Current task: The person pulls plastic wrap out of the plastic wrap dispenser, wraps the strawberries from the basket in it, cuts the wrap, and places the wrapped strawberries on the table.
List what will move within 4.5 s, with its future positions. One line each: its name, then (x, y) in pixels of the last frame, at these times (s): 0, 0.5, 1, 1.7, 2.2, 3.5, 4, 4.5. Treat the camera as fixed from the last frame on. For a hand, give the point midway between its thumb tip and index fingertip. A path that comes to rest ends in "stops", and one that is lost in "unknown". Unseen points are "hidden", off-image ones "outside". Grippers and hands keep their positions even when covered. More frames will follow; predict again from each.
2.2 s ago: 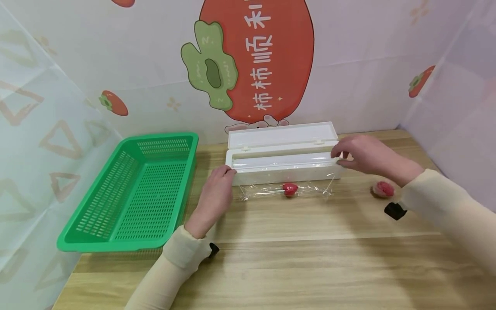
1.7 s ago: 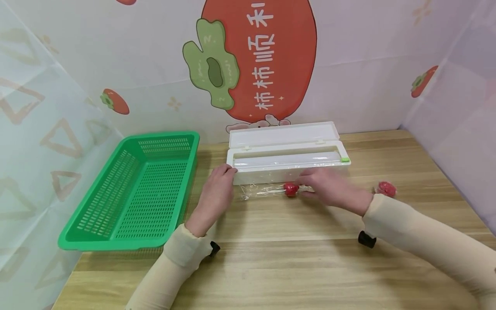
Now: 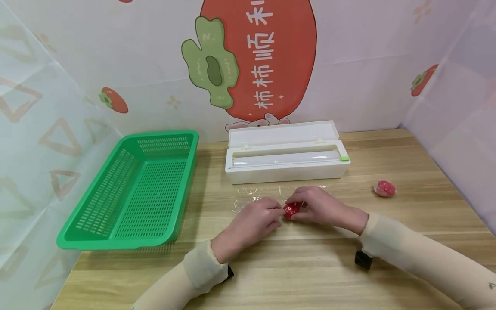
red strawberry: (291, 210) (289, 218) (291, 216) (290, 213) (289, 208) (287, 204) (286, 200) (290, 195)
clear plastic wrap sheet: (281, 198) (281, 204) (286, 210) (287, 211) (289, 207) (287, 204) (286, 200) (288, 195)
left hand: (280, 220) (284, 223) (283, 220) (284, 217) (283, 214) (279, 208) (279, 205) (279, 196)
right hand: (284, 213) (286, 219) (290, 216) (287, 215) (289, 209) (282, 209) (278, 203) (284, 205)

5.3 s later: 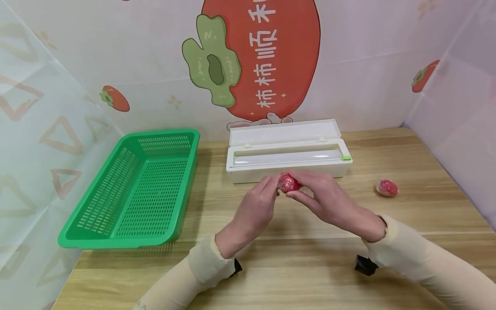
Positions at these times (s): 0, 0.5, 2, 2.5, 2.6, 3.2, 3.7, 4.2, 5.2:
red strawberry: (289, 183) (285, 180) (280, 184) (283, 186) (281, 184) (281, 184) (277, 182) (272, 179) (279, 189)
left hand: (278, 182) (275, 176) (286, 188) (284, 184) (283, 184) (279, 184) (279, 182) (273, 179) (285, 188)

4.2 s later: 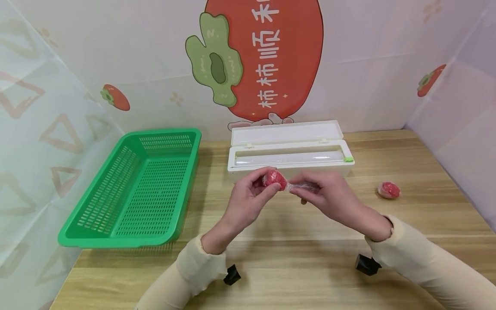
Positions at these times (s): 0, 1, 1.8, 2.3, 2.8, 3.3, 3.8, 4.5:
red strawberry: (274, 180) (281, 190) (286, 197) (285, 198) (286, 199) (283, 190) stops
clear plastic wrap sheet: (282, 183) (289, 189) (289, 194) (287, 194) (286, 198) (283, 189) stops
left hand: (275, 179) (287, 189) (288, 201) (287, 203) (294, 199) (289, 187) (285, 176) (283, 177)

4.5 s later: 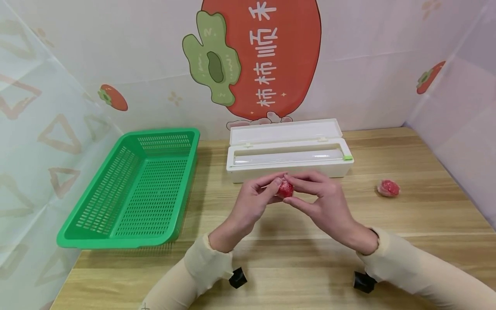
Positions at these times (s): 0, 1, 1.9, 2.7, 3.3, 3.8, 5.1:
red strawberry: (284, 188) (287, 192) (286, 191) (288, 186) (288, 197) (289, 201) (342, 185)
clear plastic wrap sheet: (284, 187) (287, 192) (286, 191) (288, 186) (288, 197) (289, 201) (342, 185)
left hand: (281, 177) (285, 182) (283, 181) (283, 185) (285, 197) (282, 200) (251, 171)
right hand: (282, 190) (289, 193) (283, 191) (288, 189) (287, 199) (288, 203) (342, 188)

